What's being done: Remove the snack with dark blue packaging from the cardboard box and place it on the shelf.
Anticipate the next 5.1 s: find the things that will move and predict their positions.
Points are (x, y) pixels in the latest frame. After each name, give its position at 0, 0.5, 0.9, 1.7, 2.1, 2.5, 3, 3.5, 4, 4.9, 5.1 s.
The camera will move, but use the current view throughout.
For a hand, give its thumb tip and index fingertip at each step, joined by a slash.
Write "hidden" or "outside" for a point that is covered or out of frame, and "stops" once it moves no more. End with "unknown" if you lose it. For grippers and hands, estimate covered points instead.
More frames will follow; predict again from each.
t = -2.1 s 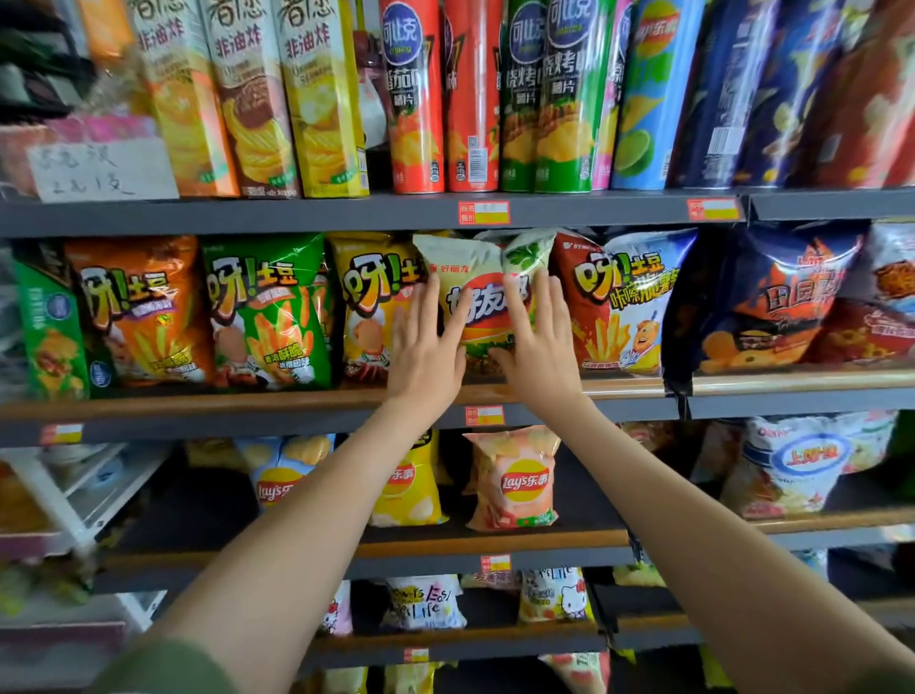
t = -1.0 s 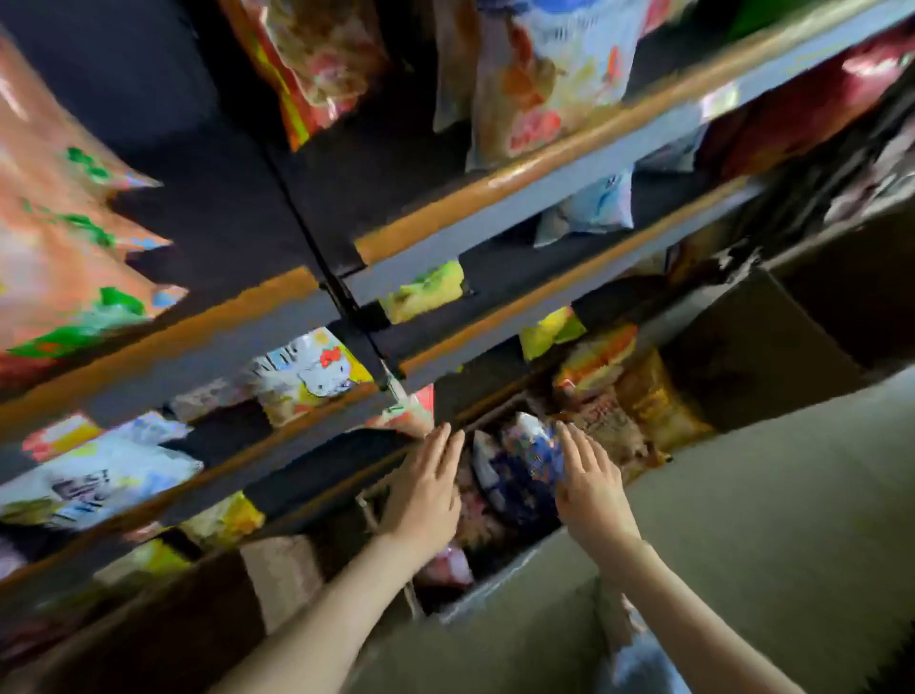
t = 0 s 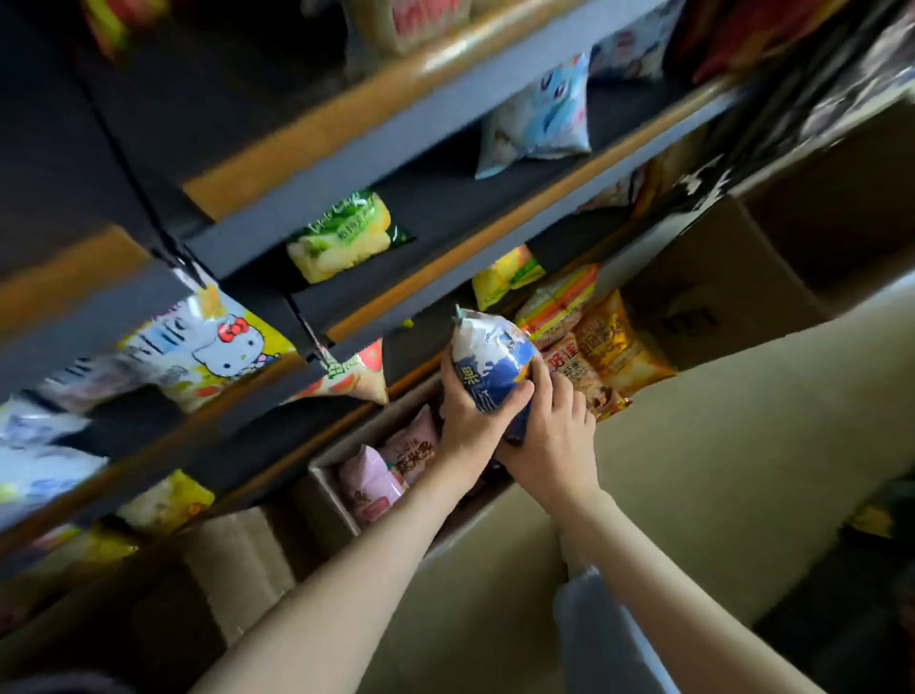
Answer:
dark blue fish snack bag: (493, 369) (679, 282) hidden hidden hidden hidden hidden hidden hidden hidden hidden
left hand: (529, 390)/(455, 346) (814, 118)/(535, 137) unknown
right hand: (490, 438)/(536, 367) (814, 238)/outside unknown

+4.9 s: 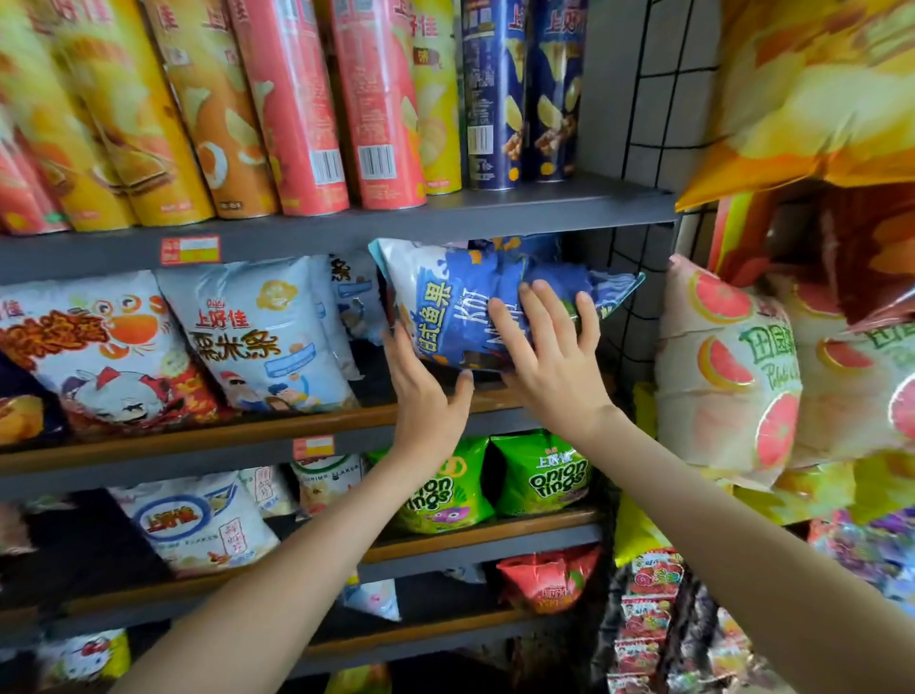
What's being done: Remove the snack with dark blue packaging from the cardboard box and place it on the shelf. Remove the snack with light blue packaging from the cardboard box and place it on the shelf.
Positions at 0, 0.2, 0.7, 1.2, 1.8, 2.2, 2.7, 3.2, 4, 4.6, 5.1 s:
dark blue fish snack bag: (486, 305) (497, 307) (525, 288) (511, 283) (472, 298) (450, 307) (525, 306) (538, 303) (537, 296) (541, 269) (541, 269)
left hand: (464, 371)/(398, 324) (474, 370)/(416, 318) (503, 341)/(461, 291) (492, 305)/(464, 309) (459, 323)/(410, 304) (443, 327)/(400, 292) (513, 345)/(496, 288) (513, 350)/(503, 266) (488, 346)/(494, 309) (280, 642)/(285, 584) outside
right hand: (515, 346)/(505, 295) (527, 351)/(516, 292) (540, 355)/(543, 278) (497, 309)/(527, 250) (460, 319)/(472, 242) (453, 303)/(458, 240) (517, 365)/(573, 291) (533, 364)/(566, 271) (544, 350)/(559, 284) (327, 609)/(331, 577) outside

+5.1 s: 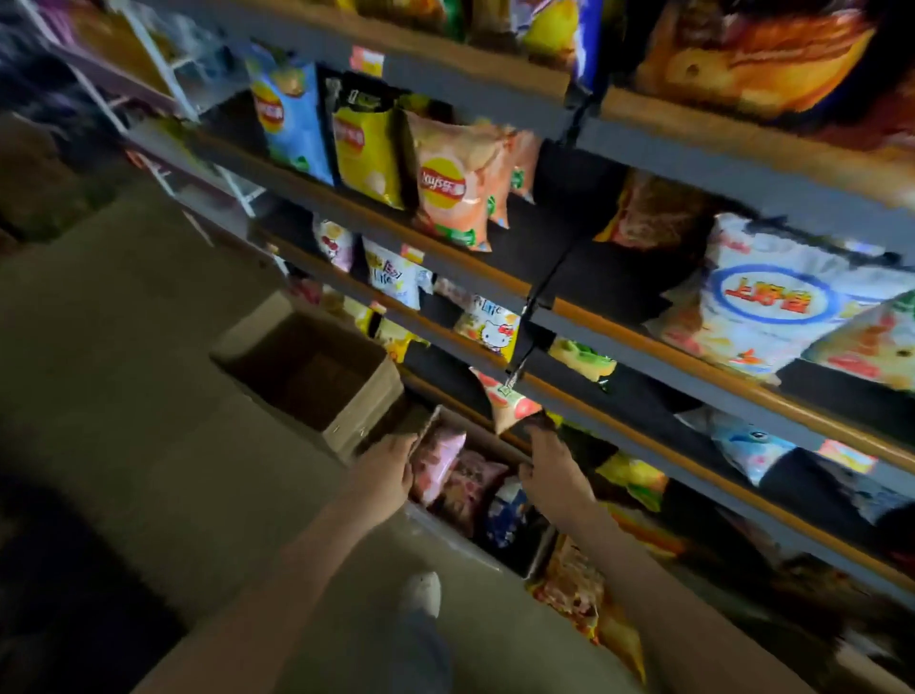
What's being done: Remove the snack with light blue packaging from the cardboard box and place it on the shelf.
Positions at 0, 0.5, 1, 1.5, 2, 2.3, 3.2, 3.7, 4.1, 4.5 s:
dark blue fish snack bag: (506, 515) (506, 515) (503, 491) (494, 448) (695, 483) outside hidden outside hidden outside
left hand: (408, 462)/(414, 433) (442, 478)/(450, 454) (490, 502)/(489, 484) (509, 444)/(484, 434) (715, 484)/(693, 441) outside outside outside unknown
right hand: (524, 460)/(526, 425) (494, 492)/(521, 474) (483, 508)/(515, 488) (484, 494)/(514, 446) (710, 537)/(808, 461) outside unknown

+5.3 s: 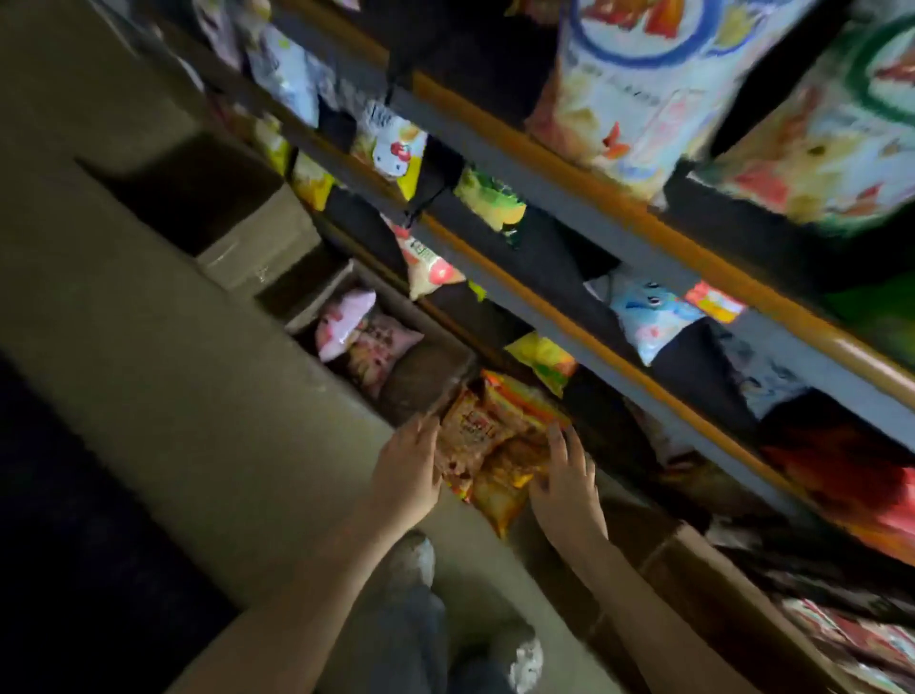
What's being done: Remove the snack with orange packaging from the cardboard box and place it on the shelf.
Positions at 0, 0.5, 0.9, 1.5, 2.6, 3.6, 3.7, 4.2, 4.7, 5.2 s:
orange striped prawn cracker bag: (469, 436) (469, 436) (466, 440) (439, 404) outside outside stops
orange striped prawn cracker bag: (523, 403) (523, 403) (523, 403) (523, 403) (523, 403) (523, 403) (523, 403) (523, 403) (512, 405) (474, 362)
left hand: (434, 463)/(436, 412) (425, 461)/(439, 436) (460, 442)/(456, 415) (434, 403)/(421, 358) outside (416, 62)/(440, 24) (397, 172)/(422, 151) (442, 466)/(458, 430) (447, 424)/(462, 393) (424, 373)/(419, 359)
right hand: (536, 464)/(554, 417) (452, 455)/(481, 428) (452, 443)/(488, 423) (425, 431)/(481, 368) outside (452, 103)/(466, 36) (438, 214)/(448, 168) unknown

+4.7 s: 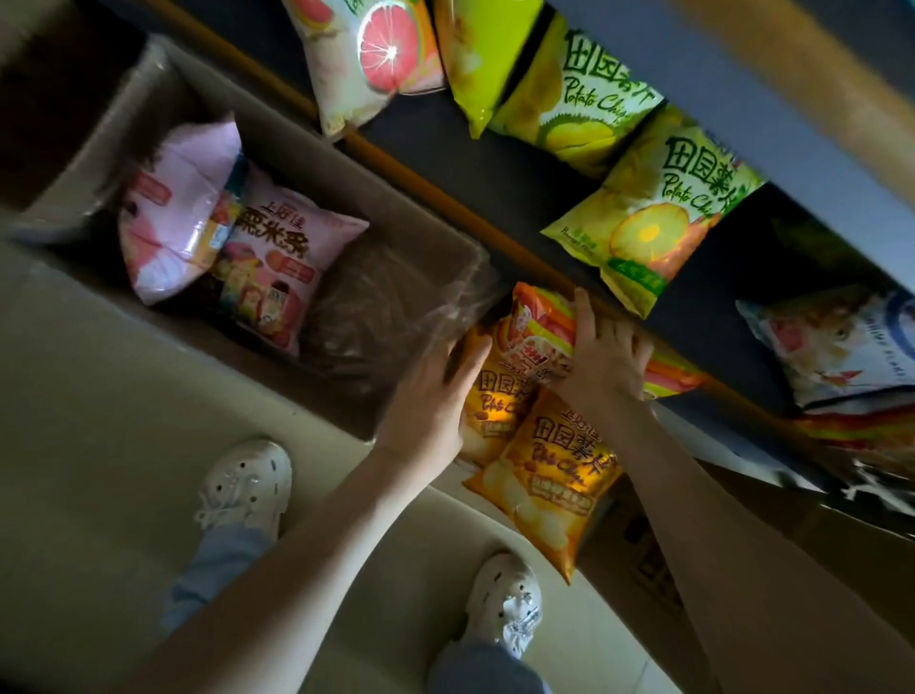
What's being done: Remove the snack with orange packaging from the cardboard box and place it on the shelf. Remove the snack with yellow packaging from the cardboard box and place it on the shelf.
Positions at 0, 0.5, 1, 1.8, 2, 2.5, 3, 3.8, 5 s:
orange striped prawn cracker bag: (572, 343) (570, 297) hidden hidden hidden hidden hidden hidden hidden
yellow potato chip bag: (555, 472) (555, 472) (555, 472) (555, 472) (555, 472) (555, 472) (555, 472) (611, 491) hidden
left hand: (454, 405)/(482, 339) (424, 337)/(392, 284) unknown
right hand: (545, 375)/(586, 285) (588, 352)/(742, 206) unknown

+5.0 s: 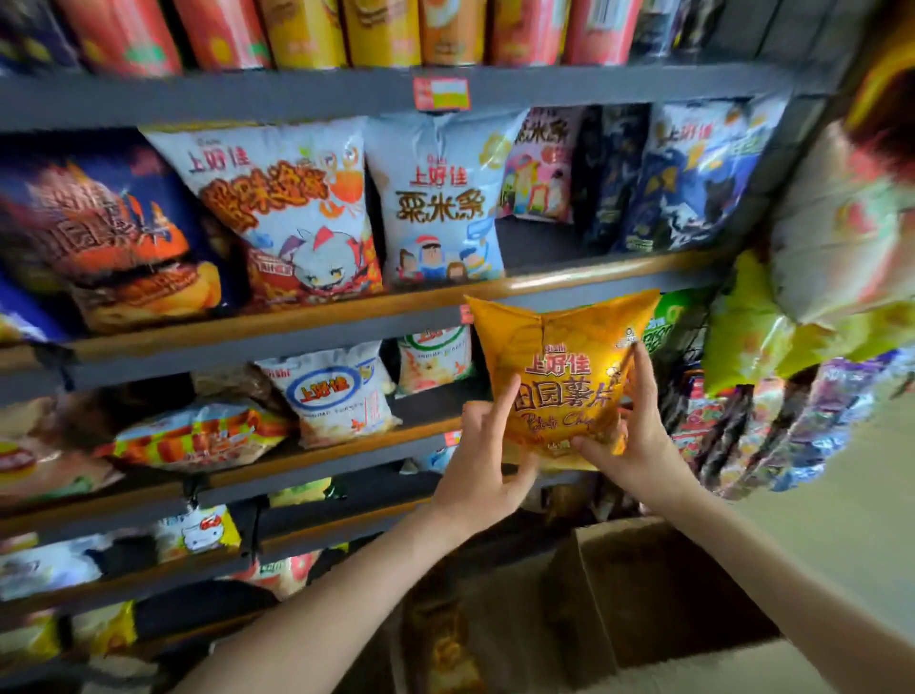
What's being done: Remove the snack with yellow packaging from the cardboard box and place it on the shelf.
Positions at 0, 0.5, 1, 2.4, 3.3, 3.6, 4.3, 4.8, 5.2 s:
yellow potato chip bag: (560, 379) (545, 296) (317, 352) outside outside outside outside hidden hidden
left hand: (540, 450)/(516, 374) (501, 367)/(478, 301) (305, 424)/(248, 380) outside outside outside outside (258, 661)/(282, 615) (407, 639)/(419, 614)
right hand: (570, 434)/(638, 336) (541, 348)/(627, 246) (350, 423)/(373, 303) outside outside outside outside outside/(366, 658) (457, 685)/(483, 647)

